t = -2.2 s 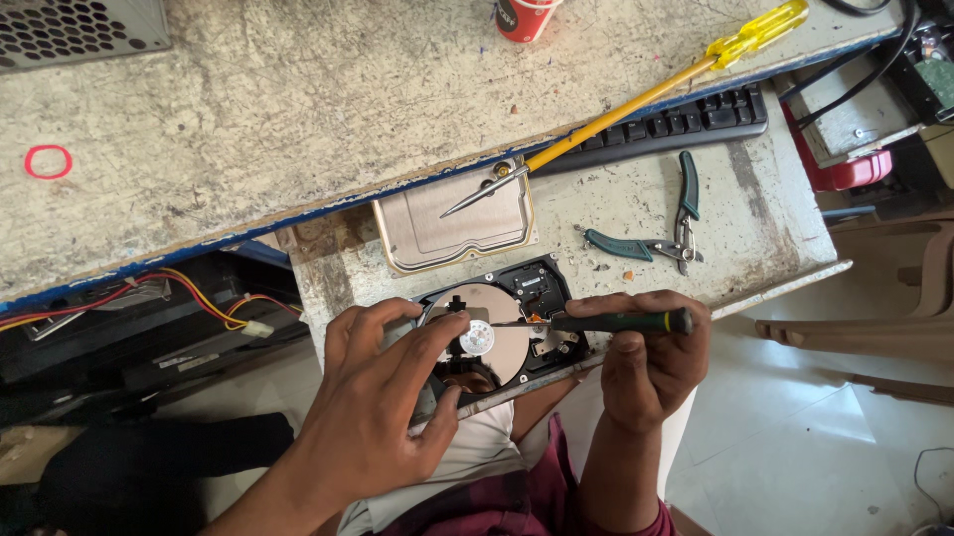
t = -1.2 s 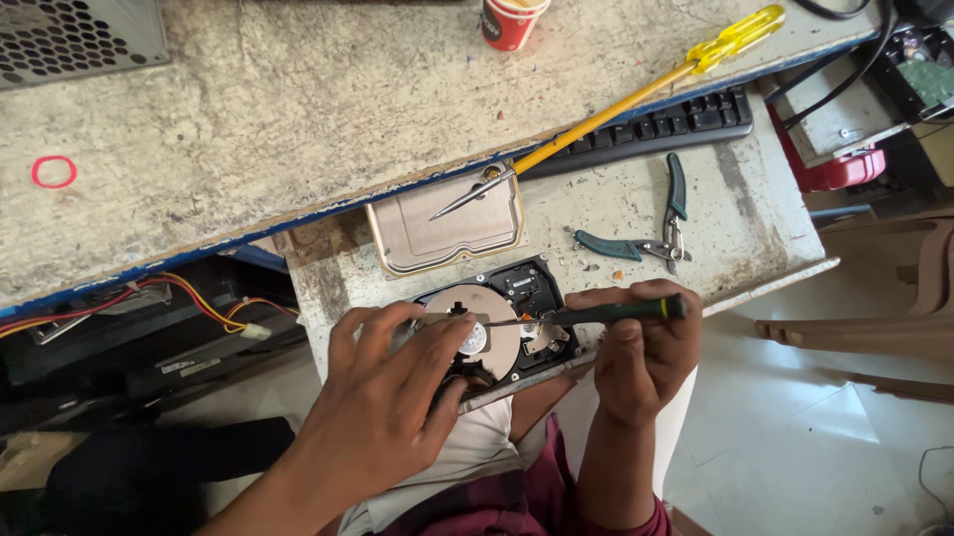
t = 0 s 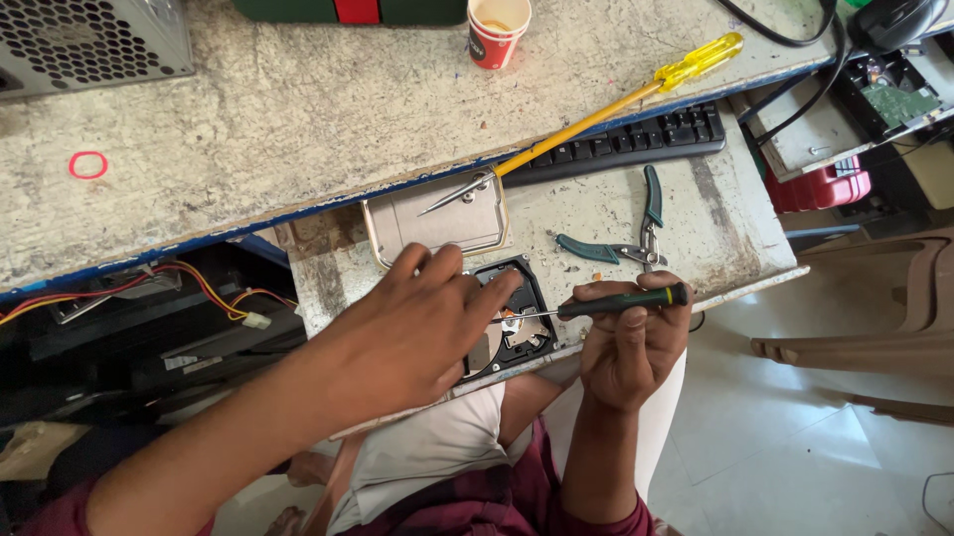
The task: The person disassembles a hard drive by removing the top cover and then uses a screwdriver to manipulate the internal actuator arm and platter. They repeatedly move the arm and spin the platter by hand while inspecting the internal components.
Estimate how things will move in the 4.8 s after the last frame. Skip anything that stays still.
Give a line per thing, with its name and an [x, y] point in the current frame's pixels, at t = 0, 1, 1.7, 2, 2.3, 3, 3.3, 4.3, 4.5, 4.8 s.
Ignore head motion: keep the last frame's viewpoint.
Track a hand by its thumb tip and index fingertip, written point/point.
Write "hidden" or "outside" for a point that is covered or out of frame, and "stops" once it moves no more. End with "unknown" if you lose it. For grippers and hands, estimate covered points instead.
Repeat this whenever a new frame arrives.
small round silver spindle clamp: hidden hidden [396, 306] [402, 307] [412, 308] [445, 319] [420, 292] [451, 322] stops
left hand: [451, 360]/[506, 270] [452, 344]/[518, 286] [383, 301]/[366, 240] [387, 310]/[370, 250] [398, 312]/[381, 247] [437, 316]/[436, 248] [407, 286]/[399, 223] [441, 316]/[449, 262] [433, 327]/[439, 284] [456, 418]/[447, 348]
right hand: [642, 311]/[649, 276] [646, 310]/[652, 275] [659, 311]/[671, 273] [661, 311]/[669, 280] [659, 309]/[668, 281] [657, 309]/[665, 280] [657, 309]/[667, 276] stops

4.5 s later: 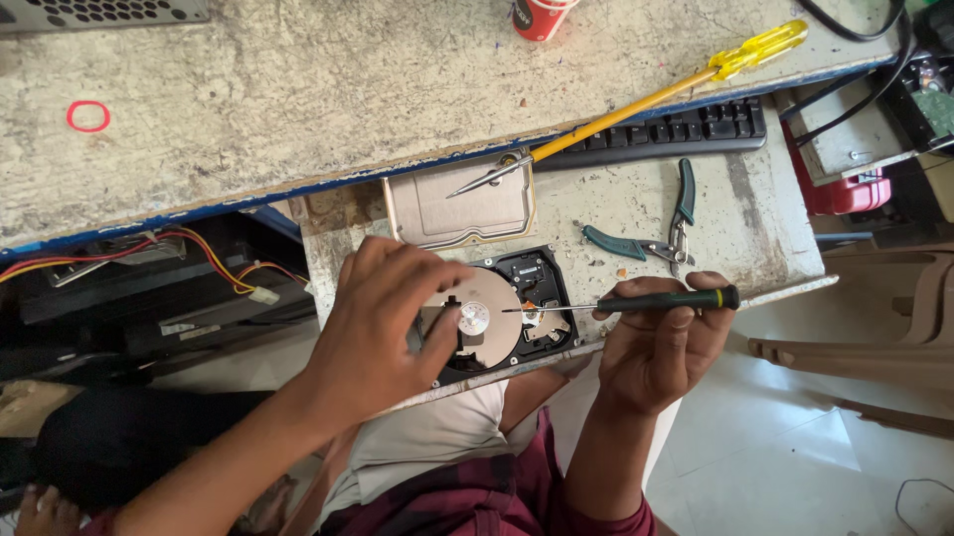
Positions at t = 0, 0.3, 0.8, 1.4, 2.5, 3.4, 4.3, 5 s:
left hand: [454, 321]/[465, 276] [473, 417]/[468, 343] [480, 413]/[476, 339] [480, 414]/[480, 343] [480, 409]/[459, 339] [471, 379]/[474, 318] [477, 352]/[477, 303] [460, 342]/[455, 330]

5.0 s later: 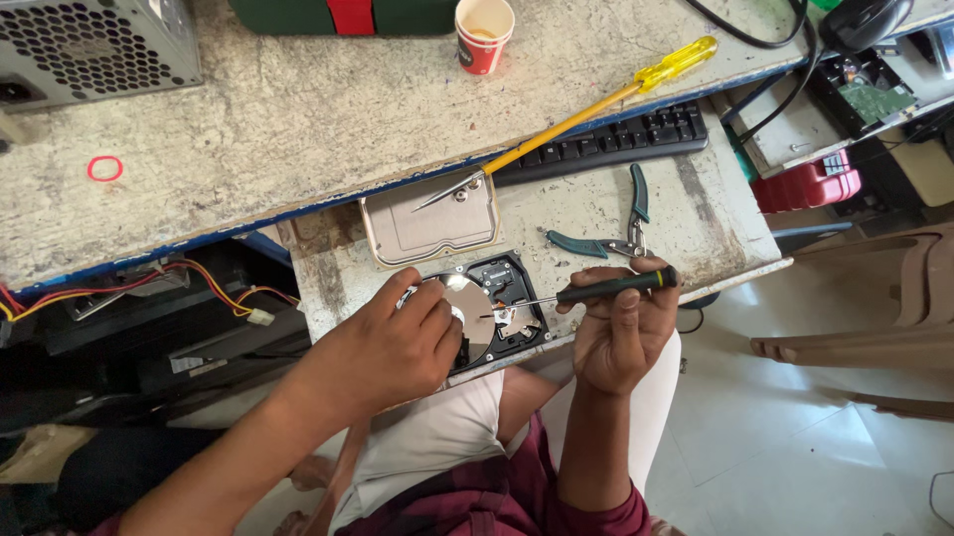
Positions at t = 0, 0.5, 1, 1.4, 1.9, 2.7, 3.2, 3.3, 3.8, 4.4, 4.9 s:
dark green precision screwdriver: [590, 292] [591, 292] [590, 292] [590, 292] [589, 291] [588, 290] [576, 297] [562, 298] [559, 303] stops
left hand: [432, 340]/[428, 330] [452, 339]/[457, 295] [439, 347]/[456, 315] [453, 394]/[445, 329] [451, 399]/[446, 335] [454, 397]/[454, 337] [422, 365]/[417, 320] [431, 369]/[416, 315] [457, 384]/[426, 308] [454, 383]/[430, 312] [455, 387]/[431, 316]
right hand: [634, 293]/[641, 260] [634, 294]/[643, 260] [633, 294]/[641, 261] [632, 293]/[642, 258] [633, 294]/[643, 258] [632, 293]/[641, 258] [602, 302]/[634, 267] [585, 306]/[625, 265] [577, 309]/[623, 269] [582, 312]/[625, 275] [583, 309]/[627, 276]

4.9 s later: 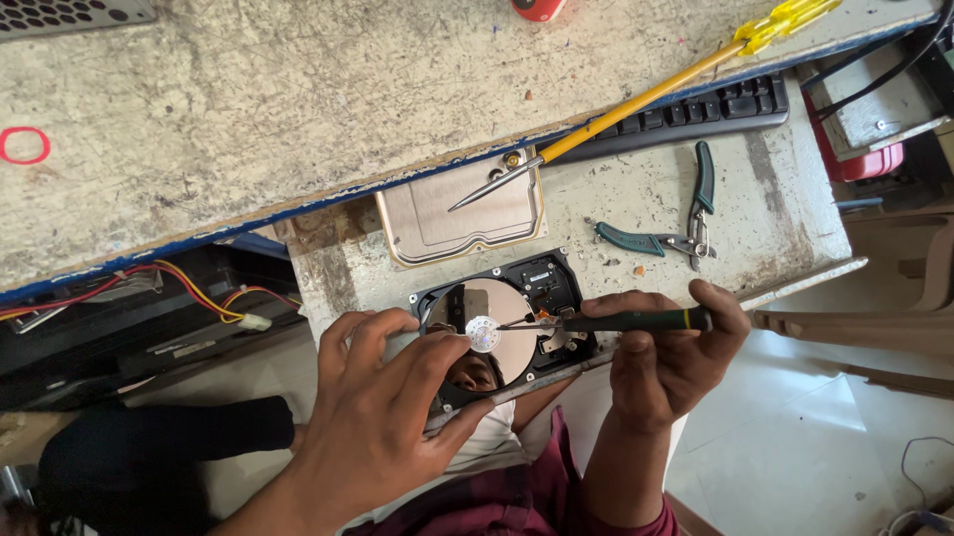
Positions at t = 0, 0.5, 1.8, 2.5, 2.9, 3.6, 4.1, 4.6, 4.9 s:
dark green precision screwdriver: [614, 323] [611, 321] [618, 321] [649, 316] [650, 315] [669, 301] [752, 300] [732, 288] [738, 290]
left hand: [483, 414]/[461, 339] [485, 411]/[461, 337] [485, 413]/[459, 327] [487, 414]/[479, 328] [483, 410]/[455, 326] [368, 411]/[334, 348] [438, 421]/[418, 323] [441, 401]/[430, 323] [440, 396]/[424, 330]
right hand: [640, 332]/[694, 293] [639, 333]/[694, 293] [650, 331]/[701, 291] [699, 325]/[745, 276] [700, 323]/[746, 277] [719, 316]/[785, 270] [806, 312]/[875, 290] [770, 292]/[845, 273] [773, 291]/[858, 274]

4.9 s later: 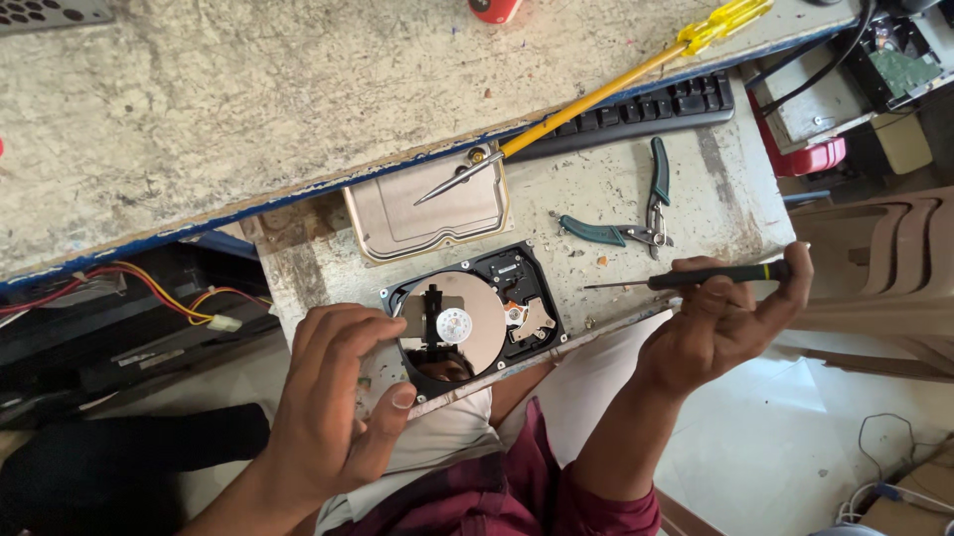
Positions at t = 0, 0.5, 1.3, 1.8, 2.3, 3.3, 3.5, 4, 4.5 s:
dark green precision screwdriver: [692, 277] [695, 278] [785, 370] [633, 308] [620, 304] [510, 336] [491, 345] stops
left hand: [409, 385]/[391, 322] [411, 384]/[394, 324] [425, 374]/[413, 329] [425, 373]/[414, 328] [423, 373]/[412, 329] [418, 385]/[427, 321] [415, 388]/[424, 318] stops
right hand: [722, 276]/[796, 258] [723, 278]/[797, 262] [770, 340]/[814, 351] [614, 303]/[608, 266] [592, 297]/[594, 264] [500, 327]/[481, 301] [494, 346]/[460, 306] [469, 340]/[445, 309] [474, 336]/[451, 304]

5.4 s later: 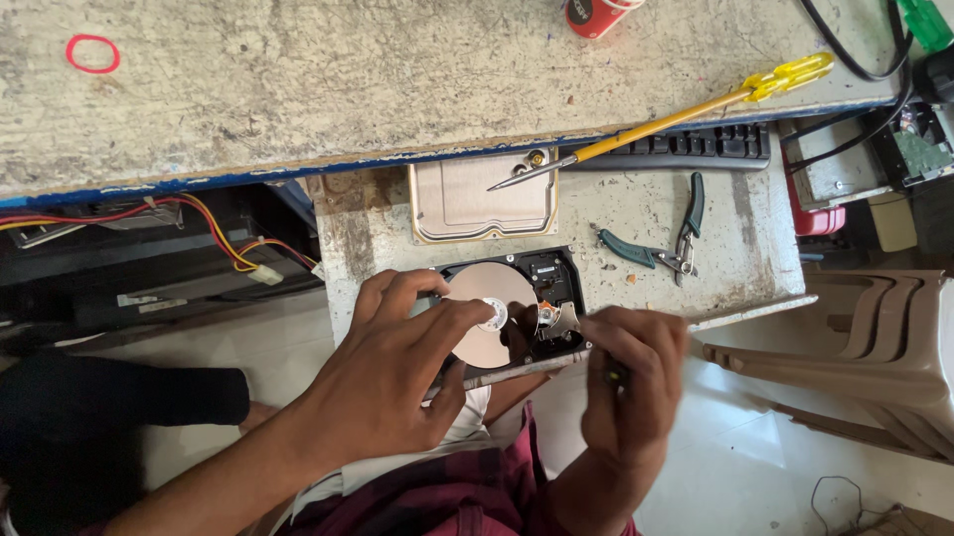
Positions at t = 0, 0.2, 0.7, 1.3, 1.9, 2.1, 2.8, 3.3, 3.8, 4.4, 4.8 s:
dark green precision screwdriver: [616, 369] [594, 378] [549, 350] [536, 346] [575, 340] [629, 357] [644, 398] [592, 366] [611, 361] [605, 323] [562, 316]
left hand: [454, 375]/[488, 310] [457, 376]/[488, 312] [457, 374]/[487, 310] [452, 379]/[484, 311] [452, 377]/[483, 309] [454, 375]/[487, 308] [456, 377]/[491, 310] [455, 376]/[493, 311] [471, 380]/[493, 311] stops
right hand: [592, 337]/[595, 321] [542, 354]/[558, 342] [503, 342]/[511, 320] [502, 338]/[506, 310] [557, 325]/[571, 301] [605, 337]/[596, 314] [682, 434]/[750, 432] [636, 395]/[688, 387] [666, 392]/[717, 391] [530, 347]/[539, 326] [496, 340]/[504, 321]

